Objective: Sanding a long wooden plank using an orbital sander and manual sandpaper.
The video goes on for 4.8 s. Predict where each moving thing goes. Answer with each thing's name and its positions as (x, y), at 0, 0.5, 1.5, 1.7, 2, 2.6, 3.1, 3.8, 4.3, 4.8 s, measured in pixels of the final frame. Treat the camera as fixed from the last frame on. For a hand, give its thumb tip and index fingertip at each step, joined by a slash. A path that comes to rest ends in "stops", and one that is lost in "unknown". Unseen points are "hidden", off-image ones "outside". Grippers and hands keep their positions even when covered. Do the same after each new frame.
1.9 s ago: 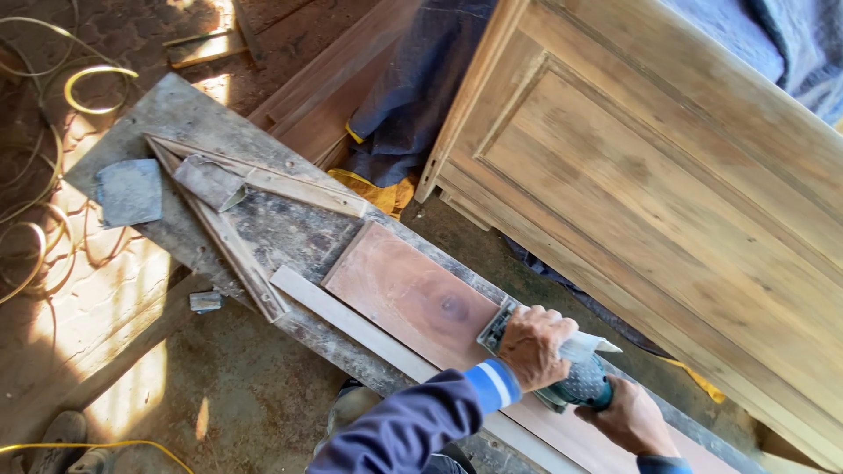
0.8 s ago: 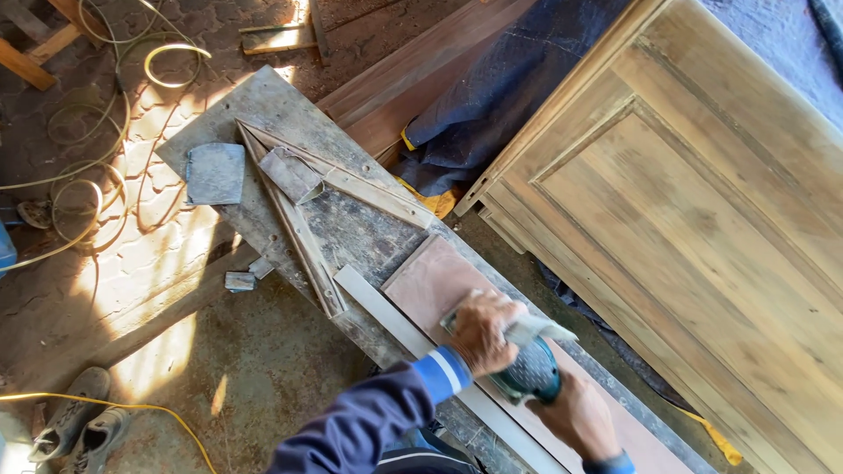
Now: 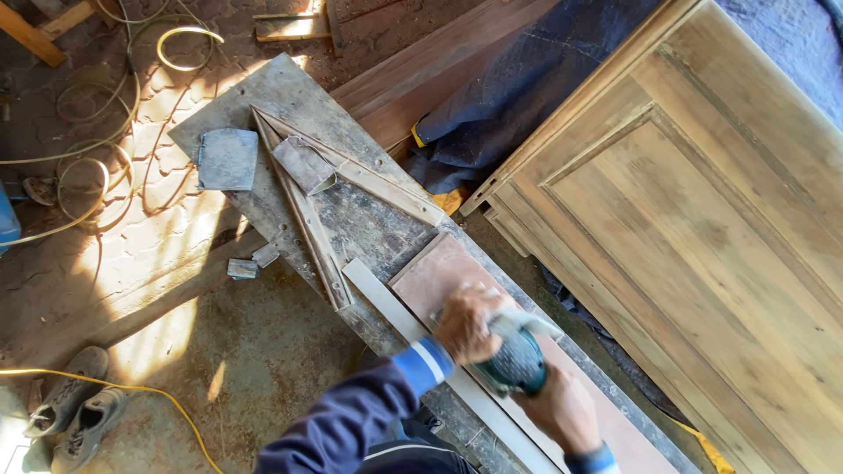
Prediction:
teal orbital sander: (508, 358) (426, 289) outside (611, 471) (571, 406) (481, 256) (494, 250) (439, 286) (463, 264) (481, 240)
grey sandpaper sheet: (524, 323) (431, 249) (659, 463) (641, 445) (593, 376) (497, 214) (512, 208) (439, 247) (471, 224) (497, 199)
left hand: (501, 320)/(507, 309) (420, 241)/(419, 239) (639, 461)/(643, 443) (624, 440)/(624, 425) (572, 372)/(577, 357) (479, 218)/(482, 202) (494, 210)/(496, 193) (427, 243)/(427, 238) (458, 215)/(455, 212) (482, 194)/(480, 187)
right hand: (517, 394)/(531, 378) (442, 325)/(455, 305) unknown

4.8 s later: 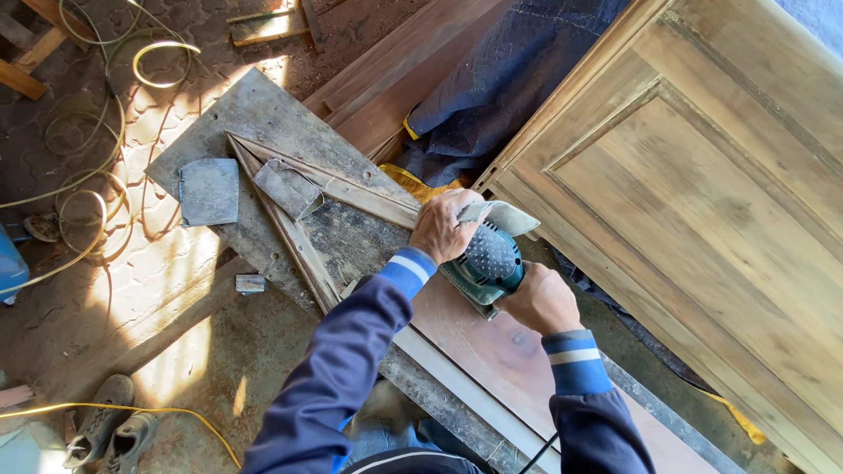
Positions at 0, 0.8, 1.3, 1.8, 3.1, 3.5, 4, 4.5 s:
teal orbital sander: (485, 261) (475, 362) (604, 447) outside outside outside outside outside
grey sandpaper sheet: (499, 215) (471, 321) (618, 413) (703, 465) outside outside outside hidden
left hand: (482, 211)/(479, 204) (461, 315)/(459, 310) (611, 406)/(612, 397) (680, 456)/(691, 439) outside outside outside unknown
right hand: (493, 301)/(510, 282) (493, 401)/(500, 365) outside/(611, 444) outside outside outside outside outside

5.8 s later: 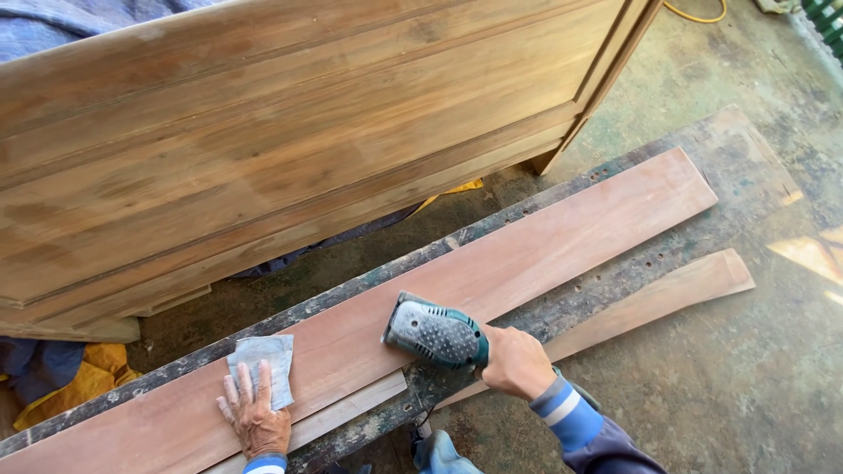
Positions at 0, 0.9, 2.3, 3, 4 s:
teal orbital sander: (436, 333) (438, 256) (337, 310) (520, 225) (136, 394)
grey sandpaper sheet: (263, 366) (260, 382) (273, 322) (155, 470) outside
left hand: (274, 405)/(262, 362) (265, 409)/(255, 376) (267, 342)/(262, 320) outside outside
right hand: (487, 362)/(482, 335) (474, 280)/(486, 273) (377, 329)/(383, 317) (547, 256)/(565, 246) (178, 407)/(186, 385)

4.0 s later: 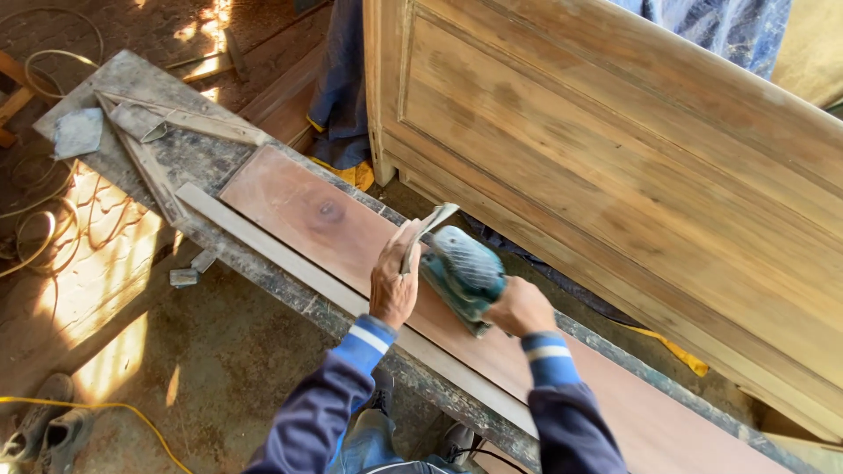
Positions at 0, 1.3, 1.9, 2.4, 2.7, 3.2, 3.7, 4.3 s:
teal orbital sander: (462, 274) (768, 461) outside outside outside outside stops
grey sandpaper sheet: (428, 228) (494, 314) (493, 331) (546, 376) (545, 384) (593, 471) (509, 390) (440, 316)
grey sandpaper sheet: hidden hidden hidden hidden hidden hidden (552, 405) (572, 381)
left hand: (413, 247)/(415, 224) (476, 328)/(489, 300) (476, 356)/(498, 327) (536, 378)/(535, 367) (537, 391)/(536, 387) (582, 439)/(581, 452) (513, 388)/(518, 392) (428, 334)/(458, 314)
right hand: (487, 314)/(496, 304) outside outside outside outside outside/(618, 429) (568, 413)/(572, 403) (523, 368)/(572, 349)

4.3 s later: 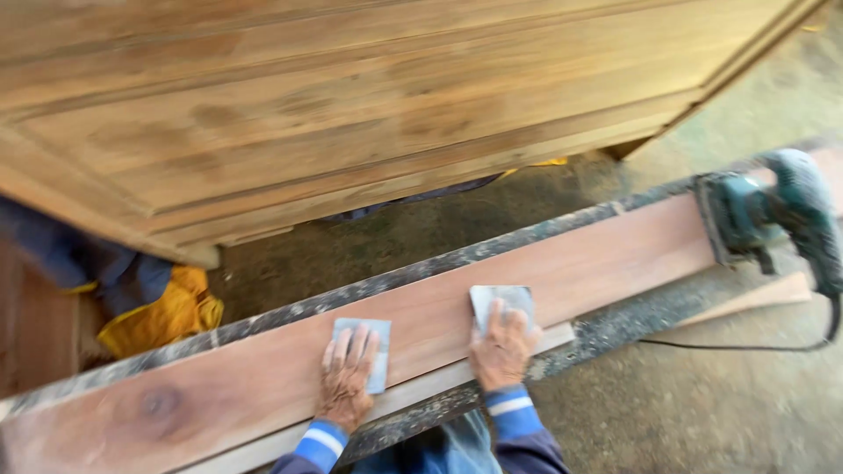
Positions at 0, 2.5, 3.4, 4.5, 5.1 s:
grey sandpaper sheet: (361, 350) (427, 332) (630, 266) (644, 262) (651, 284)
grey sandpaper sheet: (502, 309) (628, 247) (698, 276) (701, 270) (701, 270)
left hand: (365, 373)/(374, 336) (434, 353)/(439, 337) (618, 288)/(647, 260) (630, 283)/(661, 256) (633, 302)/(670, 280)
right hand: (459, 332)/(482, 283) (617, 266)/(628, 240) (672, 284)/(688, 269) (676, 281)/(692, 263) (679, 282)/(692, 263)

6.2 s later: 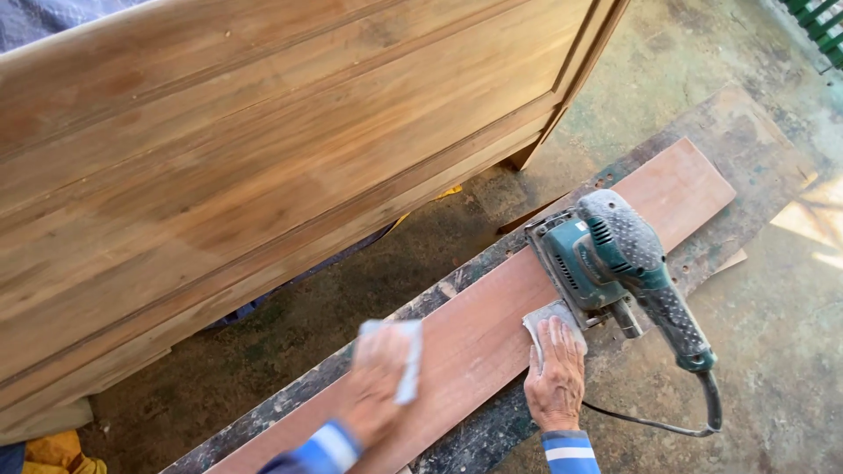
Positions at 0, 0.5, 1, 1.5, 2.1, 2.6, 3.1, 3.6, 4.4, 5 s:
grey sandpaper sheet: (394, 354) (239, 462) (451, 343) (419, 433) outside outside outside outside outside outside
grey sandpaper sheet: (553, 329) (554, 331) (554, 333) (555, 335) outside (402, 446) outside (482, 365) stops
left hand: (398, 376)/(408, 337) (339, 426)/(337, 381) (453, 368)/(460, 327) (415, 461)/(439, 424) outside outside outside outside outside outside
right hand: (533, 350)/(542, 323) (533, 349)/(543, 323) (532, 351)/(544, 323) (534, 353)/(545, 326) outside outside/(388, 448) outside/(369, 473) (467, 384)/(473, 355) (458, 387)/(468, 358) (458, 385)/(470, 357)

